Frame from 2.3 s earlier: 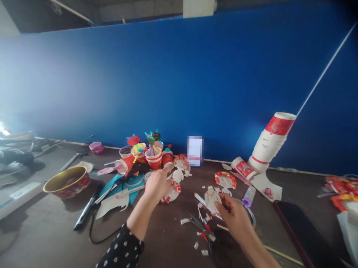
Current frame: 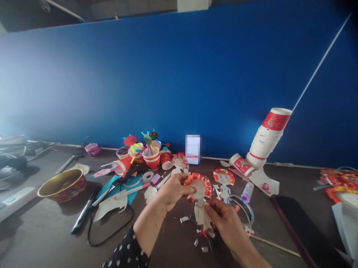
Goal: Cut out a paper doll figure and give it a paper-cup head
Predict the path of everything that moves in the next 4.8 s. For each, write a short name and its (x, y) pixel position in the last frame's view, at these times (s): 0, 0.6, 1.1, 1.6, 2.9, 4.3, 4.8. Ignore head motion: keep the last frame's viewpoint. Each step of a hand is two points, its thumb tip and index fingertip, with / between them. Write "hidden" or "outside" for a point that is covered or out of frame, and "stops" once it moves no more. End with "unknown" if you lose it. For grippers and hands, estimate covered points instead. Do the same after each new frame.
white paper doll body cutout: (202, 214) (201, 216) (201, 216) (204, 222) (211, 214) stops
red-fringed paper-cup head with blank face: (197, 188) (197, 189) (196, 190) (201, 194) (212, 188) stops
left hand: (197, 191)/(199, 183) (197, 193)/(197, 185) (195, 193)/(198, 187) (197, 195)/(201, 189) (210, 196)/(207, 202) (213, 193)/(211, 199) (212, 194)/(210, 200)
right hand: (204, 204)/(203, 212) (203, 204)/(202, 214) (203, 205)/(202, 215) (202, 204)/(201, 209) (213, 195)/(209, 195) (216, 193)/(212, 195) (212, 194)/(207, 196)

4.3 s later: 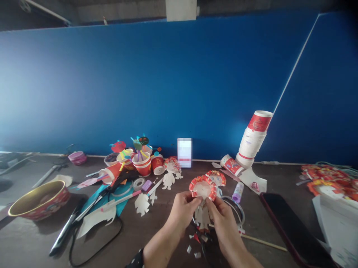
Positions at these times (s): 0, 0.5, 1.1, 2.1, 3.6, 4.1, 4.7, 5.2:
white paper doll body cutout: (202, 216) (200, 217) (191, 203) (192, 203) (194, 205) (197, 207) (200, 209) (193, 189)
red-fringed paper-cup head with blank face: (202, 188) (202, 191) (188, 180) (188, 180) (191, 181) (193, 183) (196, 185) (208, 200)
finished paper doll with drawn face and cup head: (216, 182) (216, 182) (216, 181) (243, 188) hidden hidden (235, 185) (235, 184)
left hand: (204, 196)/(202, 202) (204, 197)/(201, 203) (191, 188)/(190, 191) (191, 186)/(190, 189) (195, 187)/(194, 190) (197, 189)/(195, 194) (198, 191)/(197, 194) (196, 203)/(203, 197)
right hand: (206, 196)/(203, 198) (203, 197)/(198, 199) (221, 176)/(223, 172) (238, 172)/(234, 176) unknown

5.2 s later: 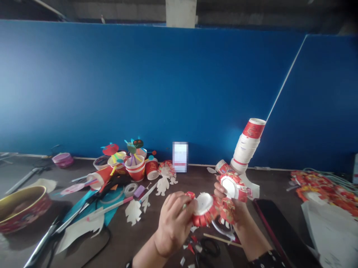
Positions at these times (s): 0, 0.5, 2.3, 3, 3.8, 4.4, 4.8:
white paper doll body cutout: (189, 197) (189, 196) hidden (188, 214) (190, 215) (179, 246) (176, 250)
red-fringed paper-cup head with blank face: (204, 208) (207, 212) (195, 193) (187, 188) (190, 190) (177, 212) (172, 219)
finished paper doll with drawn face and cup head: (231, 191) (231, 191) (226, 187) (214, 185) (215, 191) stops
left hand: (192, 211)/(199, 205) (192, 215)/(200, 205) (189, 201)/(192, 202) (189, 192)/(188, 199) (193, 196)/(189, 191) (173, 210)/(172, 215) (165, 217)/(164, 203)
right hand: (224, 184)/(224, 183) (225, 182)/(224, 184) (221, 180)/(222, 184) (217, 184)/(221, 180) (196, 191)/(199, 199) (185, 213)/(189, 219) (182, 220)/(175, 213)

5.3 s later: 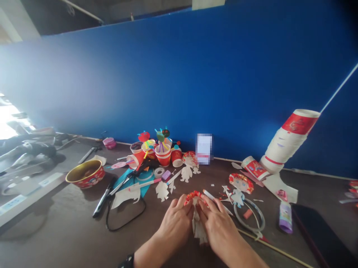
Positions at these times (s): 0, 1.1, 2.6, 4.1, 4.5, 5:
white paper doll body cutout: (200, 229) (199, 228) (195, 223) hidden hidden (192, 221)
red-fringed paper-cup head with blank face: (195, 200) (193, 196) (193, 195) (190, 197) stops
left hand: (193, 218)/(196, 208) (197, 219)/(199, 201) (190, 224)/(193, 209) (186, 206)/(186, 204) (185, 206)/(183, 211) (181, 203)/(186, 201)
right hand: (200, 220)/(192, 205) (204, 209)/(192, 197) (191, 212)/(184, 202) (186, 215)/(182, 209) (188, 215)/(184, 213) (193, 207)/(187, 202)

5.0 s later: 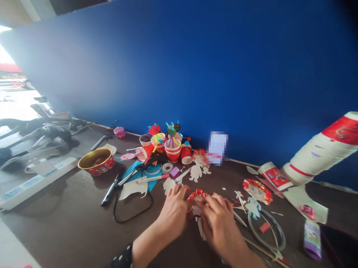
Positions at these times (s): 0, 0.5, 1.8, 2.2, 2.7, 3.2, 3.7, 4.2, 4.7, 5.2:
white paper doll body cutout: (201, 227) (208, 231) (202, 217) (199, 216) (199, 217) (199, 221) (198, 221) (198, 223) stops
red-fringed paper-cup head with blank face: (199, 200) (202, 203) (204, 192) (204, 192) (204, 191) (204, 194) (203, 195) (205, 198) stops
left hand: (190, 205)/(195, 203) (193, 203)/(191, 201) (206, 199)/(204, 189) (211, 200)/(208, 195) (212, 200)/(208, 194) (212, 203)/(207, 198) (212, 204)/(207, 198) (212, 207)/(209, 199) (213, 210)/(210, 201) (214, 205)/(210, 199)
right hand: (204, 212)/(197, 205) (212, 206)/(211, 203) (210, 198)/(209, 205) (209, 199)/(207, 206) (209, 196)/(210, 207) (209, 199)/(209, 207) (209, 194)/(213, 206) (212, 196)/(210, 206) (212, 196)/(210, 203) (211, 193)/(209, 200)

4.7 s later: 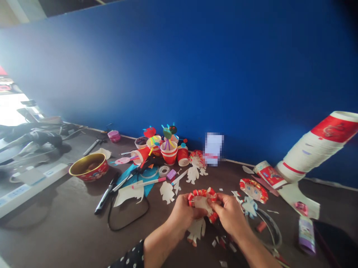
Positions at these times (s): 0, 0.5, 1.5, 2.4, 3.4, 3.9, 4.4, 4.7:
white paper doll body cutout: (196, 229) (196, 228) (199, 238) (202, 227) (206, 226) (207, 224) (202, 214) (203, 213)
red-fringed paper-cup head with blank face: (204, 203) (204, 202) (206, 208) (209, 203) (212, 202) (213, 201) (208, 193) (206, 189)
left hand: (211, 213)/(208, 203) (211, 207)/(208, 201) (207, 197)/(204, 203) (205, 195)/(200, 205) (210, 201)/(209, 206) (211, 203)/(206, 208) (205, 195)/(202, 200) (203, 192)/(203, 196)
right hand: (209, 198)/(208, 205) (208, 195)/(207, 203) (206, 199)/(203, 206) (209, 196)/(205, 196) (211, 193)/(209, 198) (213, 193)/(210, 196) (214, 190)/(212, 186) (209, 196)/(207, 201)

